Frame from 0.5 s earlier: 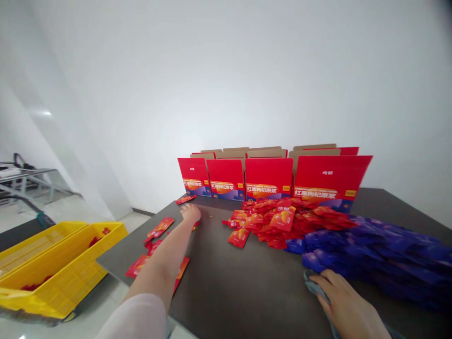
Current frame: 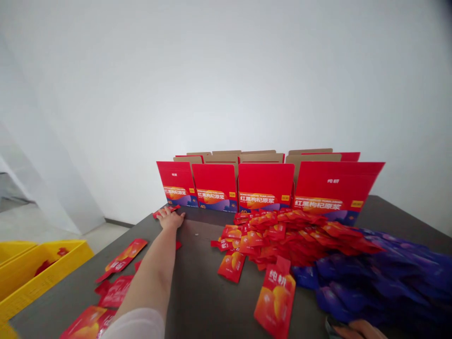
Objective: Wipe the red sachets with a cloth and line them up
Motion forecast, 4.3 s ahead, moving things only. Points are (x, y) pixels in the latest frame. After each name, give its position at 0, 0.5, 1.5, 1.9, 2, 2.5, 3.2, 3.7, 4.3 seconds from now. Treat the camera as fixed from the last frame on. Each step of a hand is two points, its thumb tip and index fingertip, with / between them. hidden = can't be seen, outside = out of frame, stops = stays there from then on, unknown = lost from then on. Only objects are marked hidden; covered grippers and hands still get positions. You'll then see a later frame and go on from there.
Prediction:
grey cloth: (335, 338) outside outside outside outside outside outside outside outside
red sachet: (162, 212) (193, 205) outside (303, 330) (304, 327) outside outside outside outside
left hand: (183, 213)/(172, 213) (201, 216)/(195, 210) outside (284, 325)/(272, 303) (293, 325)/(286, 310) outside outside outside outside

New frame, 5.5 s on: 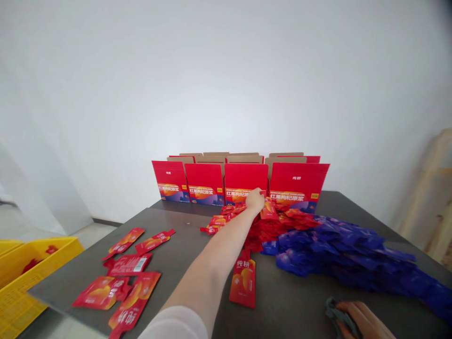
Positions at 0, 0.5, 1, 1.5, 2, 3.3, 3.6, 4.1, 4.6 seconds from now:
red sachet: (134, 301) (179, 297) (222, 294) (308, 324) (280, 316) (298, 302) (302, 304) (291, 314) (312, 317)
red sachet: (100, 292) (100, 292) (174, 295) (195, 287) stops
left hand: (267, 194)/(264, 196) (211, 236)/(212, 233) (210, 304)/(221, 282) outside/(320, 323) (277, 336)/(269, 301) (280, 307)/(285, 304) (279, 310)/(284, 301) (279, 317)/(284, 314) (277, 302)/(294, 300)

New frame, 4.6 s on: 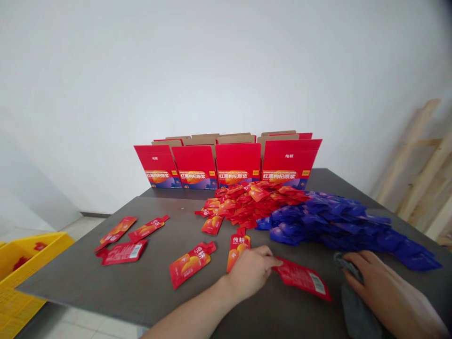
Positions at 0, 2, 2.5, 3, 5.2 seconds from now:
grey cloth: (355, 303) (345, 303) (338, 294) (331, 286) hidden
red sachet: (239, 250) (239, 250) (239, 250) (240, 257) (265, 191)
red sachet: (302, 279) (307, 277) (260, 190) (254, 192) hidden
left hand: (271, 270)/(285, 267) (280, 274)/(281, 277) (255, 173)/(259, 173) (242, 256)/(249, 239) (259, 180)/(257, 178)
right hand: (341, 271)/(339, 262) (343, 294)/(329, 279) unknown

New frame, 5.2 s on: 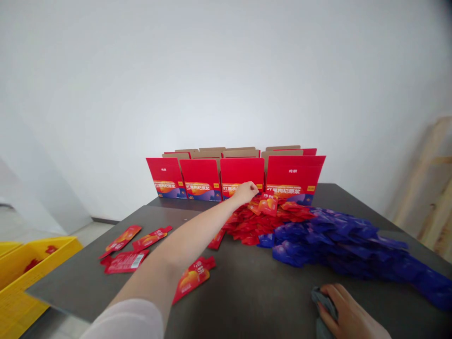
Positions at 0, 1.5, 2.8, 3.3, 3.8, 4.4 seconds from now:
grey cloth: hidden outside outside (323, 331) (319, 320) outside
red sachet: (192, 278) (299, 318) (273, 274) (273, 198) (270, 200) hidden
red sachet: (151, 238) (151, 238) (151, 238) (151, 238) (160, 235) (232, 275)
red sachet: (123, 239) (123, 239) (123, 239) (123, 239) (119, 246) (203, 246)
left hand: (262, 194)/(260, 192) (272, 287)/(267, 288) (256, 250)/(248, 258) (263, 182)/(261, 180) (171, 223)/(164, 217) (231, 246)/(219, 232)

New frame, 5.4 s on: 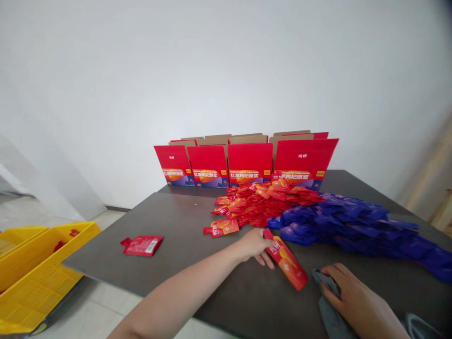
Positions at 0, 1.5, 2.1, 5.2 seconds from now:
grey cloth: (332, 309) (333, 304) (349, 304) hidden
red sachet: (286, 261) (297, 266) (297, 260) (281, 184)
left hand: (276, 246)/(277, 249) (277, 254)/(275, 263) (275, 254)/(274, 262) (269, 167)/(266, 168)
right hand: (322, 281)/(318, 276) (322, 271)/(320, 264) (343, 282)/(342, 279) unknown

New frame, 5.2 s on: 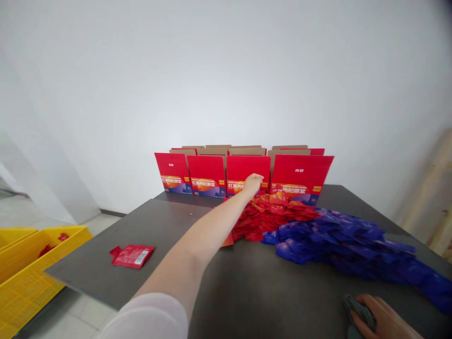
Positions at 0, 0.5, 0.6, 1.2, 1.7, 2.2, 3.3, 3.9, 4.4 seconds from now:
red sachet: (133, 255) (151, 266) (153, 267) (259, 297) (292, 290) (308, 294) (299, 314) (311, 310) (326, 315)

